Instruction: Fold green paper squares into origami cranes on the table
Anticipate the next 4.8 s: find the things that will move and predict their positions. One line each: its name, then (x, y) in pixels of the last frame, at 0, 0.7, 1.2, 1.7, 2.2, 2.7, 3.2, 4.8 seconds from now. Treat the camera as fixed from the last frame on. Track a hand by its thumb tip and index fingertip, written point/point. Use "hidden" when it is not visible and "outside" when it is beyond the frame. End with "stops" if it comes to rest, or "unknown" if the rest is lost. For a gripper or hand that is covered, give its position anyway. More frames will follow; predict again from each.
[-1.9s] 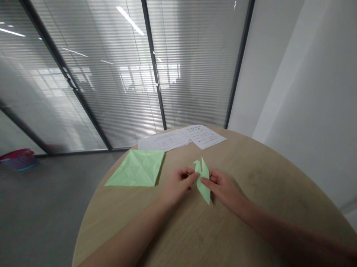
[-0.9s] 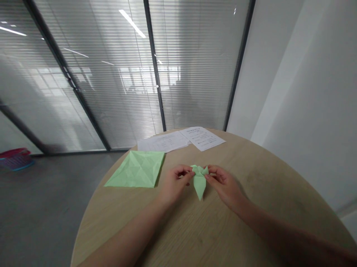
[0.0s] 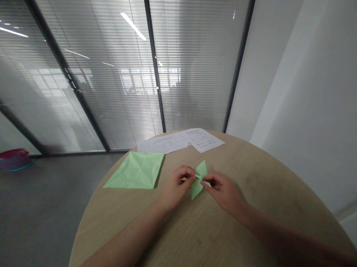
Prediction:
left hand: (198, 177)/(195, 178) (203, 181)/(196, 179) (200, 178)/(197, 185) (204, 185)/(196, 194) (201, 185)/(193, 194) (200, 181)/(194, 189) (197, 176)/(193, 186) (191, 167)/(193, 185)
right hand: (202, 183)/(201, 183) (203, 181)/(206, 181) (211, 168)/(205, 171) (204, 173)/(205, 180) (205, 171)/(207, 176) (208, 165)/(206, 169) (202, 179)/(202, 174) unknown

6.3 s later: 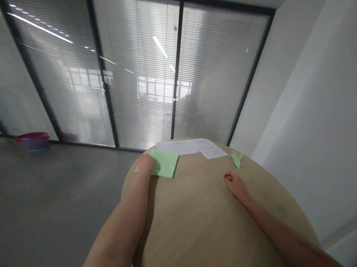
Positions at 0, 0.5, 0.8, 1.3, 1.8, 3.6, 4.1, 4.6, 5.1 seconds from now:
creased green paper square: (160, 163) (159, 163) (162, 161) (171, 148) (207, 175) (208, 178) (211, 173) (209, 182) (208, 185)
left hand: (152, 161)/(148, 158) (145, 159)/(144, 155) (147, 155)/(146, 156) (155, 145)/(156, 149) (191, 170)/(187, 160) (193, 168)/(186, 156) (197, 169)/(196, 171) (188, 170)/(193, 172) (203, 187)/(200, 175)
right hand: (225, 178)/(224, 178) (217, 176)/(215, 177) (217, 176)/(214, 176) (218, 174)/(215, 174) unknown

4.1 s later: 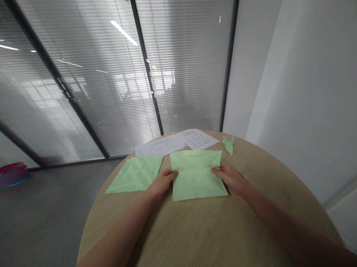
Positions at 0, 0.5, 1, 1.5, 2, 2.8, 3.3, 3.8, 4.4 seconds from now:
creased green paper square: (197, 175) (197, 186) (199, 188) (202, 187) (203, 188) (201, 182) (204, 176) (201, 172) (197, 202)
left hand: (182, 173)/(183, 174) (172, 175)/(179, 176) (194, 190)/(190, 175) (193, 194)/(188, 175) (191, 191)/(187, 172) (183, 173)/(178, 183) (177, 166)/(173, 174) (184, 171)/(180, 179) (188, 176)/(188, 171)
right hand: (210, 170)/(207, 170) (219, 168)/(214, 168) (204, 189)/(202, 174) (212, 176)/(215, 175) (212, 181)/(214, 177) (212, 166)/(215, 168) (215, 164)/(216, 164) (214, 163)/(213, 161) (205, 180)/(204, 176)

